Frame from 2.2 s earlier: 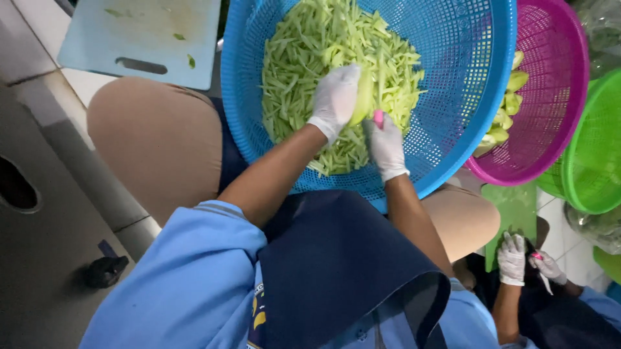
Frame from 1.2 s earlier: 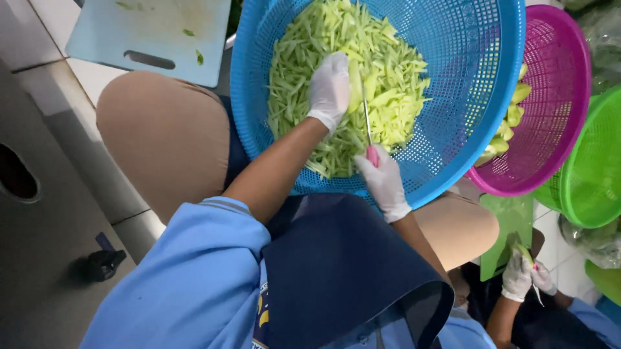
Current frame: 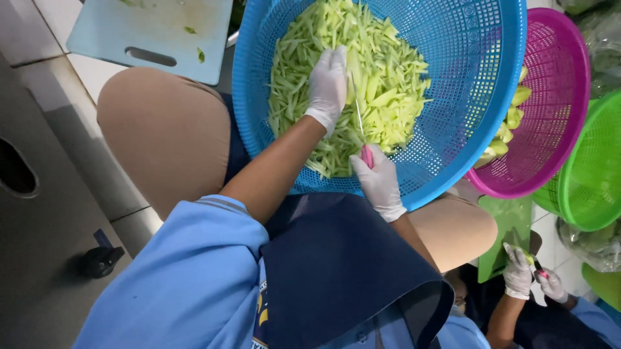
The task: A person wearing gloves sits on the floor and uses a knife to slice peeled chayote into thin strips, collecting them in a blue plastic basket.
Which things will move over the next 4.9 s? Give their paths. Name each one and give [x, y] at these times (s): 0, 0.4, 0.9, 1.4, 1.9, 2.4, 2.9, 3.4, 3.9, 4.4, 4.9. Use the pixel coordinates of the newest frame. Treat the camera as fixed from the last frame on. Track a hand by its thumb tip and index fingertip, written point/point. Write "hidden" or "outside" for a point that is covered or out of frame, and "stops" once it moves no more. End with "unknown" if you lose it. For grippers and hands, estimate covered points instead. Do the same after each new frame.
pink-handled knife: [362, 133] [367, 120] [371, 126] [363, 124] [374, 119] [361, 127] [377, 102] [361, 129] [360, 121] [378, 105] [360, 131]
peeled chayote piece: [352, 80] [358, 87] [355, 84] [352, 83] [354, 85] [350, 80] [360, 91] [348, 80] [352, 81] [361, 90] [348, 79]
left hand: [340, 51]/[338, 50] [347, 56]/[357, 57] [340, 51]/[344, 50] [338, 50]/[349, 56] [340, 52]/[349, 64] [336, 50]/[345, 60] [354, 59]/[349, 61] [335, 48]/[340, 52] [339, 51]/[348, 62] [351, 64]/[354, 62] [338, 48]/[346, 54]
right hand: [356, 161]/[358, 158] [362, 148]/[365, 150] [361, 155]/[362, 158] [356, 155]/[360, 157] [362, 148]/[366, 156] [354, 158]/[353, 144] [366, 135]/[367, 138] [355, 161]/[353, 162] [356, 152]/[358, 154] [367, 123]/[365, 122] [354, 163]/[355, 163]

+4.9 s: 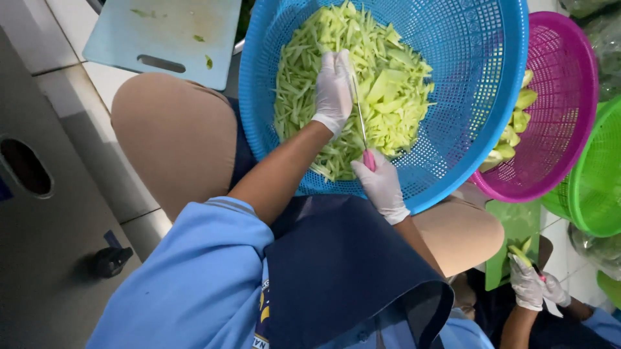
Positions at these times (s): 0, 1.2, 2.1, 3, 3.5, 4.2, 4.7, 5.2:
pink-handled knife: [363, 136] [371, 124] [372, 137] [394, 113] [374, 141] [380, 129] [402, 108] [379, 139]
peeled chayote piece: [351, 85] [361, 94] [357, 89] [368, 98] [362, 93] [371, 102] [380, 106] [369, 97]
left hand: [342, 55]/[349, 62] [354, 72]/[361, 89] [347, 64]/[355, 69] [362, 69]/[367, 81] [351, 65]/[357, 80] [365, 75]/[369, 95] [379, 83]/[382, 91] [358, 70]/[367, 89]
right hand: [358, 167]/[359, 167] [368, 152]/[372, 154] [366, 167]/[369, 168] [378, 147]/[383, 154] [369, 168]/[372, 158] [375, 159]/[377, 160] [387, 141]/[389, 146] [375, 168]/[377, 164]

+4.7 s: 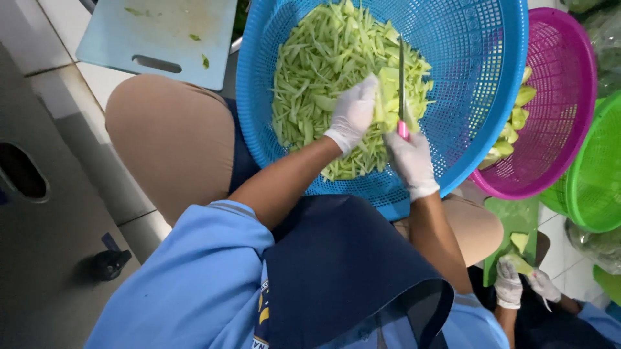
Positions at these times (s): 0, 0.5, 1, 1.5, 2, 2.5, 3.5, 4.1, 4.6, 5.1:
pink-handled knife: [402, 105] [379, 136] [387, 127] [390, 123] [395, 111] [395, 97] [382, 117] [377, 118] [379, 118] [382, 115]
peeled chayote piece: [379, 103] [369, 94] [375, 96] [380, 97] [387, 101] [388, 100] [370, 84] [370, 90] [375, 94] [373, 84]
left hand: [379, 80]/[382, 87] [358, 67]/[366, 85] [371, 71]/[376, 79] [378, 73]/[383, 77] [384, 85]/[392, 84] [392, 88]/[399, 85] [364, 61]/[380, 63] [361, 60]/[382, 64] [373, 69]/[388, 74] [375, 93]/[377, 86]
right hand: [387, 138]/[389, 143] [375, 166]/[377, 162] [376, 156]/[383, 150] [375, 152]/[384, 153] [380, 146]/[384, 144] [381, 133]/[382, 139] [385, 142]/[363, 139] [375, 143]/[363, 142] [365, 143]/[370, 143] [370, 134]/[373, 136]

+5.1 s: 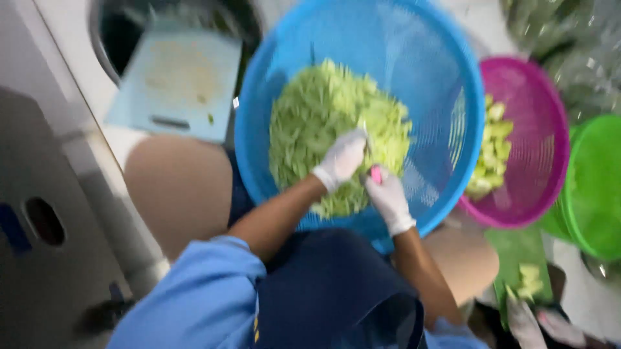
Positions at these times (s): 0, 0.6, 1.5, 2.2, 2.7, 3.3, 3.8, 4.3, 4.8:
pink-handled knife: [374, 163] [372, 170] [390, 182] [394, 159] [383, 163] [378, 168] [375, 166] [376, 178] [382, 179]
peeled chayote piece: [364, 138] [369, 141] [380, 147] [377, 156] [371, 152] [367, 144] [368, 149] [367, 146] [372, 154]
left hand: [366, 145]/[367, 139] [374, 148]/[367, 146] [383, 136]/[388, 133] [385, 155]/[380, 145] [369, 148]/[376, 154] [367, 140]/[367, 138] [370, 150]/[373, 147] [367, 143]/[374, 142] [373, 158]/[378, 152]
right hand: [364, 180]/[368, 182] [358, 184]/[367, 189] [398, 185]/[401, 159] [402, 173]/[387, 162] [388, 177]/[383, 156] [366, 191]/[367, 174] [365, 180]/[361, 175] [367, 200]/[365, 184] [372, 199]/[370, 192]

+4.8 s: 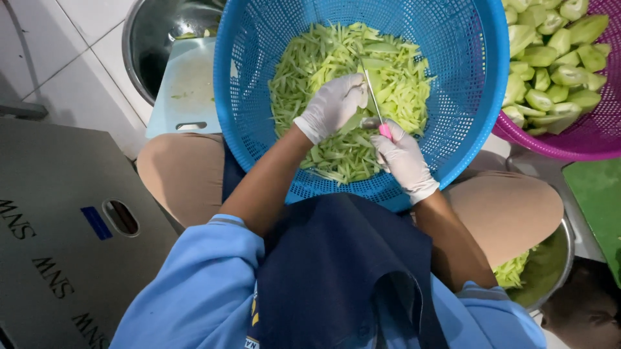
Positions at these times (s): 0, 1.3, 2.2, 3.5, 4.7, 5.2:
pink-handled knife: [378, 112] [393, 89] [398, 93] [415, 102] [382, 113] [379, 109]
peeled chayote slice: hidden hidden hidden [371, 98] [363, 77] [362, 77]
left hand: [363, 93]/[370, 85] [380, 89]/[382, 83] [382, 99]/[392, 85] [365, 89]/[361, 85] [365, 71]/[366, 73] [363, 71]/[359, 70]
right hand: [374, 138]/[369, 131] [388, 119]/[380, 117] [393, 129]/[398, 84] [416, 123]/[424, 109] [376, 140]/[377, 120] [375, 130]/[373, 117]

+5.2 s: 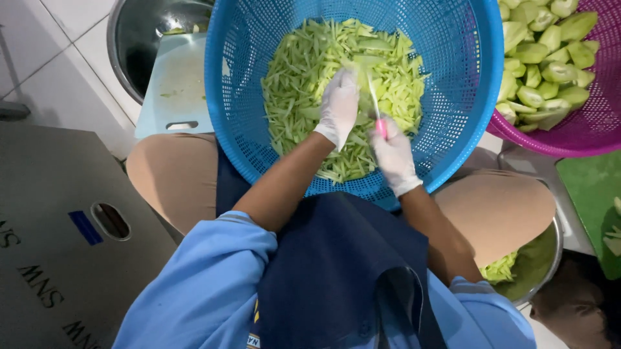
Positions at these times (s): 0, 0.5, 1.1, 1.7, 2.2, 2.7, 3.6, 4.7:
pink-handled knife: [376, 109] [383, 106] [378, 115] [376, 116] [394, 102] [428, 113] [391, 110] [381, 105]
peeled chayote slice: [359, 76] [363, 76] [362, 75] [361, 78] [377, 103] hidden hidden hidden
left hand: [360, 71]/[356, 68] [354, 71]/[361, 75] [354, 72]/[367, 77] [353, 75]/[370, 79] [380, 97]/[379, 102] [403, 41]/[403, 30] [383, 89]/[375, 84] [364, 84]/[360, 79]
right hand: [372, 131]/[369, 117] [380, 138]/[377, 120] [374, 145]/[370, 126] [373, 146]/[371, 126] [385, 132]/[383, 115] [416, 129]/[415, 118] [381, 130]/[377, 120] [374, 135]/[369, 129]

